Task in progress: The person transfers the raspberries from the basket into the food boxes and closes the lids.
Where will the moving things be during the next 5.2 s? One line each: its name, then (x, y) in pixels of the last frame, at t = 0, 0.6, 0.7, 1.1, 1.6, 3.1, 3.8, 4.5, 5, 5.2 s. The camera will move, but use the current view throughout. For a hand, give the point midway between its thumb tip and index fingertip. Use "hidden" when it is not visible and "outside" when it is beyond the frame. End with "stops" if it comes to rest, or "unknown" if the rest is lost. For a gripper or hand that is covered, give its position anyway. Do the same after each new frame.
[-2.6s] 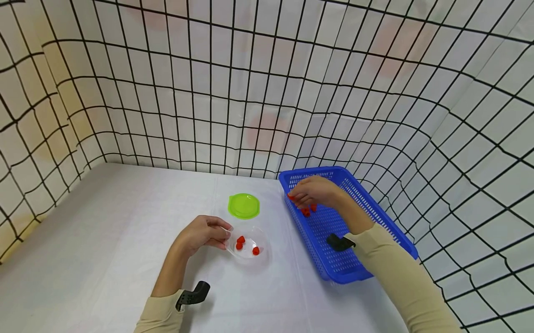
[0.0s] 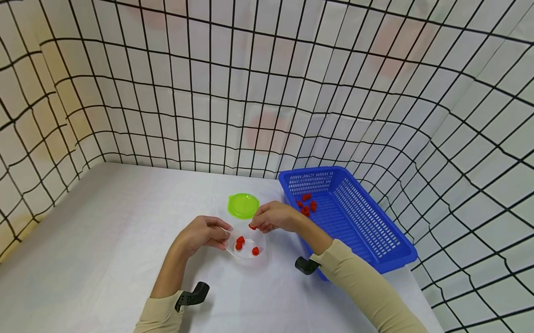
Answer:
red raspberry: (252, 227) (252, 226) (252, 226) (253, 243) stops
right hand: (255, 223) (255, 223) (255, 223) (255, 223) (255, 223) (306, 190) (322, 200) (318, 206) stops

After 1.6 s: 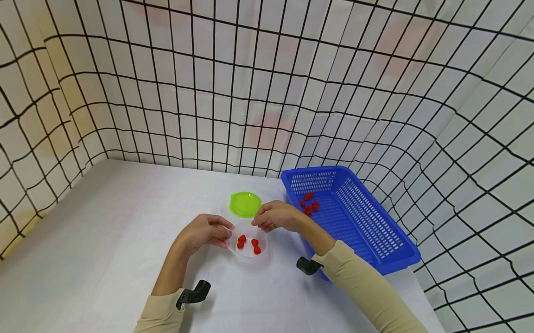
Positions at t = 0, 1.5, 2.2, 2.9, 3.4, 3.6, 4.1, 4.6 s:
right hand: (257, 222) (308, 190) (325, 200) (321, 205) stops

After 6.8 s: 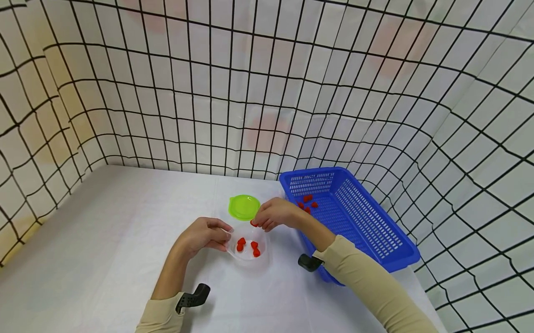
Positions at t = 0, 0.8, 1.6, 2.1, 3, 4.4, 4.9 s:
red raspberry: (254, 223) (252, 227) (250, 249) stops
right hand: (257, 222) (255, 225) (256, 225) (263, 213) (307, 194) (312, 212) (312, 212)

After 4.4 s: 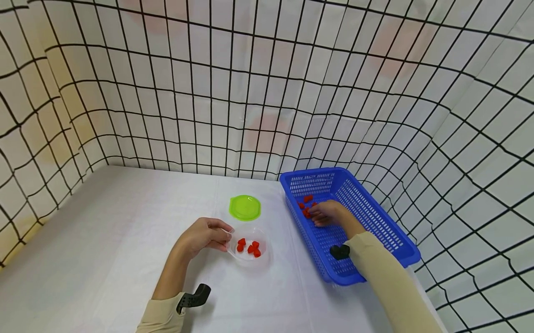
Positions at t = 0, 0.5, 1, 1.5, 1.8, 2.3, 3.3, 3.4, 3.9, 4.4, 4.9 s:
red raspberry: (309, 216) (308, 216) (309, 216) (312, 216) (315, 211) (303, 196) (261, 217) (260, 219) (254, 228) (254, 228) (252, 233)
right hand: (313, 212) (312, 212) (312, 214) (315, 213) (317, 208) (305, 195) (264, 214) (262, 216) (258, 226) stops

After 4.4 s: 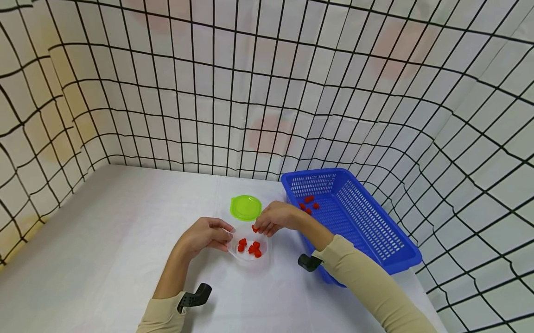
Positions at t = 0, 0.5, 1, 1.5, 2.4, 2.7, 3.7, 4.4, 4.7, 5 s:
red raspberry: (255, 228) (254, 233) (251, 242) stops
right hand: (258, 228) (258, 227) (260, 227) (268, 210) (313, 194) (320, 197) (324, 201) (320, 203) stops

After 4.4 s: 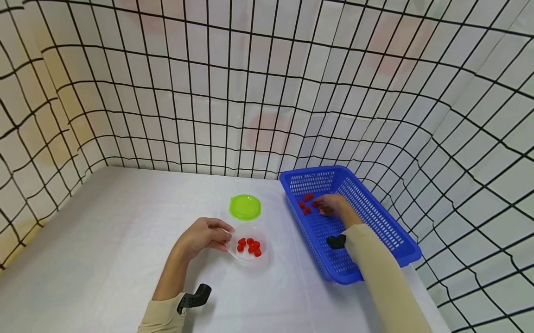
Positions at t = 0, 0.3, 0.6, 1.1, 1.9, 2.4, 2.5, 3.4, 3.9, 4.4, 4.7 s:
red raspberry: (315, 204) (315, 204) (316, 204) (316, 202) (307, 193) (288, 192) (282, 193) (256, 232) (258, 242) stops
right hand: (319, 201) (317, 202) (318, 203) (319, 200) (310, 190) (292, 192) (287, 194) (261, 230) (260, 241) stops

